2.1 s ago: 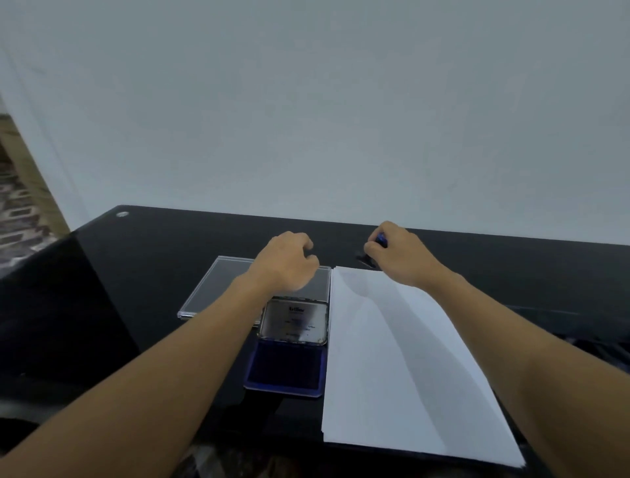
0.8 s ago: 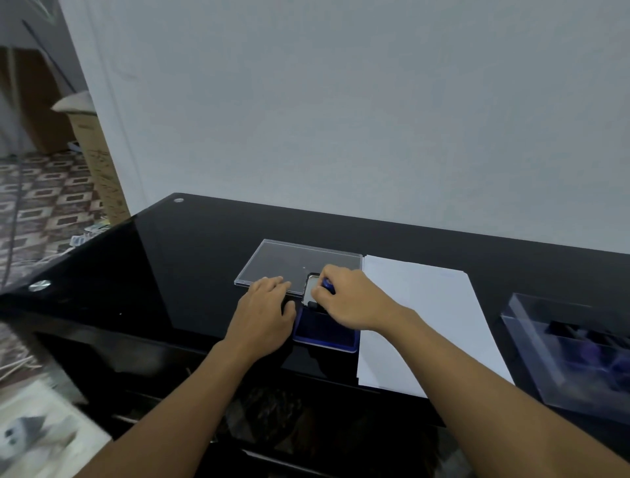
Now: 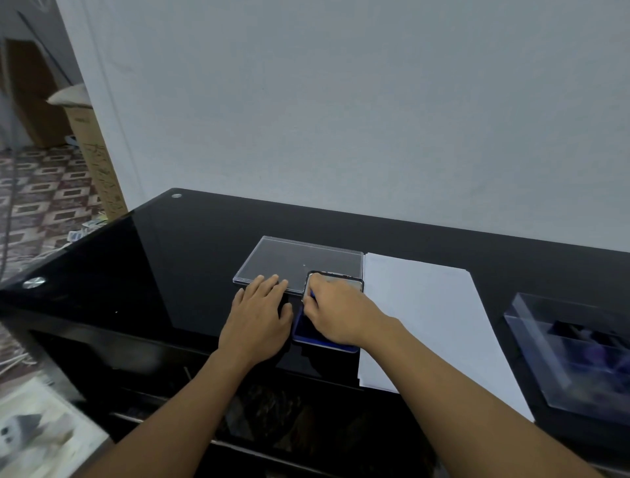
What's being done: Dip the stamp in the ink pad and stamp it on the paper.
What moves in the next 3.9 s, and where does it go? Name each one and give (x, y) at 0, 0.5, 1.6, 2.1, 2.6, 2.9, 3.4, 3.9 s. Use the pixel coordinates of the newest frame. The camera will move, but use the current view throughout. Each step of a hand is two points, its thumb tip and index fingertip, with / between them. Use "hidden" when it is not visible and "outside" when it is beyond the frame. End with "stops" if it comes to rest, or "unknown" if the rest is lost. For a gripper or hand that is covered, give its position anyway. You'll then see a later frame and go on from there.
small black rubber stamp with blue-topped handle: (312, 299) hidden hidden hidden hidden hidden hidden (329, 279)
left hand: (287, 300)/(283, 274) (287, 300)/(283, 274) (287, 299)/(283, 274) (287, 300)/(283, 274) (287, 299)/(283, 274) (288, 299)/(284, 275) (287, 300)/(283, 274) (297, 270)/(296, 250)
right hand: (303, 295)/(314, 299) (304, 295)/(314, 300) (303, 296)/(311, 299) (302, 295)/(311, 299) (304, 295)/(314, 299) (304, 296)/(314, 300) (304, 296)/(313, 299) (325, 267)/(331, 276)

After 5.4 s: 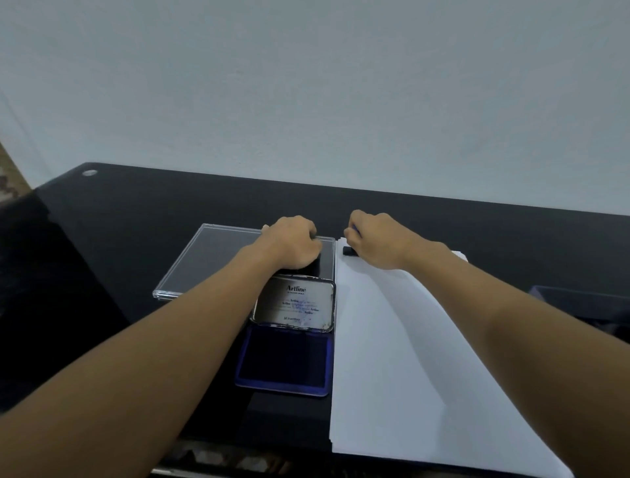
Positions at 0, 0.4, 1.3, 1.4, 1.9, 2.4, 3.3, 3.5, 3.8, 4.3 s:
small black rubber stamp with blue-topped handle: (350, 247) (349, 249) (348, 250) (348, 249) (348, 250) (348, 250) (369, 218) (342, 250) (296, 304) (272, 329)
left hand: (316, 239)/(315, 239) (318, 241)/(314, 234) (319, 242)/(316, 235) (319, 242)/(316, 235) (320, 242)/(315, 235) (321, 236)/(316, 224) (286, 234)/(284, 215) (272, 261)/(269, 238) (247, 303)/(247, 282) (230, 328)/(236, 299)
right hand: (350, 227)/(357, 238) (349, 228)/(361, 239) (350, 231)/(361, 239) (351, 232)/(360, 239) (351, 232)/(359, 239) (350, 231)/(361, 239) (364, 201)/(370, 215) (337, 229)/(344, 244) (279, 280)/(301, 294) (247, 317)/(276, 326)

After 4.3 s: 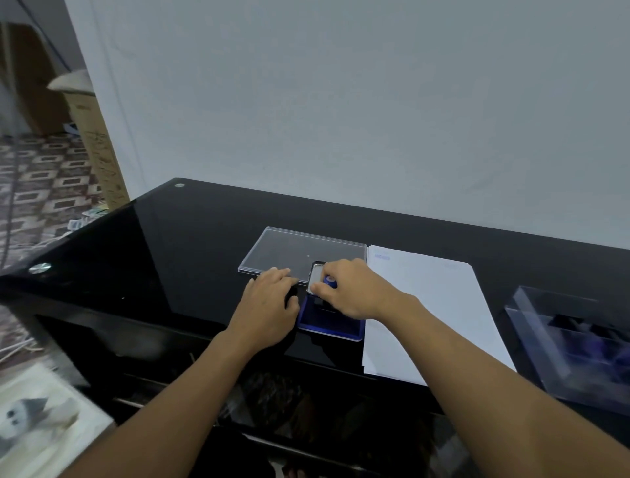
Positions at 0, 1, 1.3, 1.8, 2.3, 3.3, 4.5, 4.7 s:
small black rubber stamp with blue-topped handle: (326, 293) hidden hidden hidden hidden hidden (395, 239) (399, 236)
left hand: (293, 294)/(296, 277) (293, 294)/(293, 274) (293, 295)/(294, 274) (293, 296)/(293, 273) (292, 296)/(293, 275) (292, 295)/(293, 275) (340, 231)/(340, 219) (355, 227)/(354, 217)
right hand: (311, 281)/(328, 292) (314, 284)/(324, 291) (314, 286)/(325, 291) (314, 286)/(324, 292) (314, 288)/(325, 293) (314, 286)/(324, 293) (391, 223)/(399, 232) (396, 221)/(405, 231)

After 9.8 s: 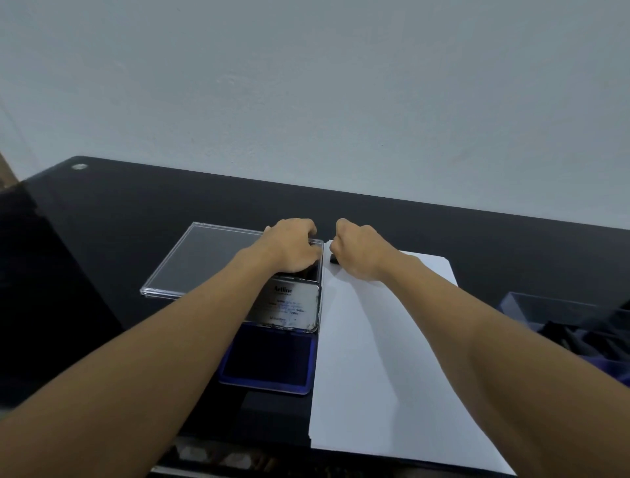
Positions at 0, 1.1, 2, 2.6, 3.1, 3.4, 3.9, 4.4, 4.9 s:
small black rubber stamp with blue-topped handle: (335, 258) (387, 229) (365, 300) (263, 319) (249, 319) (246, 319) hidden hidden hidden
left hand: (318, 246)/(314, 233) (310, 225)/(306, 207) (285, 284)/(284, 258) (214, 322)/(214, 285) stops
right hand: (340, 242)/(346, 247) (390, 212)/(391, 224) (374, 282)/(376, 296) (245, 303)/(264, 321) (225, 307)/(248, 317) (224, 310)/(248, 321) (231, 311)/(247, 319) stops

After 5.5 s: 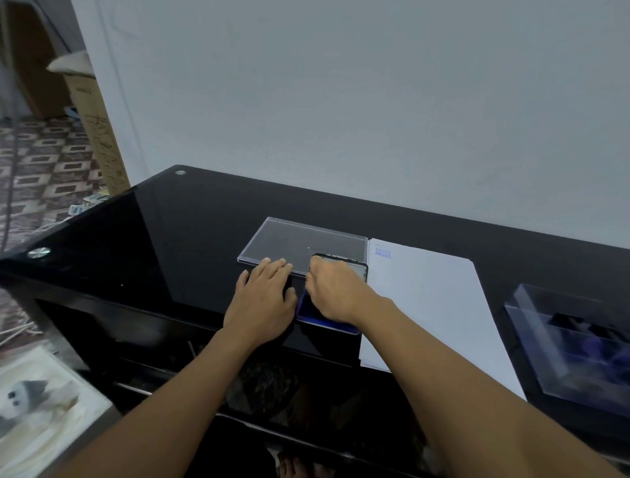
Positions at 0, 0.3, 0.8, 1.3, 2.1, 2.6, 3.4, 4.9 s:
left hand: (289, 285)/(289, 259) (290, 284)/(289, 259) (291, 284)/(289, 259) (290, 284)/(289, 259) (290, 285)/(289, 259) (291, 284)/(289, 258) (289, 285)/(289, 258) (369, 232)/(368, 221)
right hand: (307, 275)/(316, 280) (307, 277)/(315, 283) (307, 275)/(315, 280) (307, 276)/(315, 280) (308, 274)/(316, 281) (309, 275)/(317, 282) (308, 274)/(317, 281) (409, 227)/(414, 230)

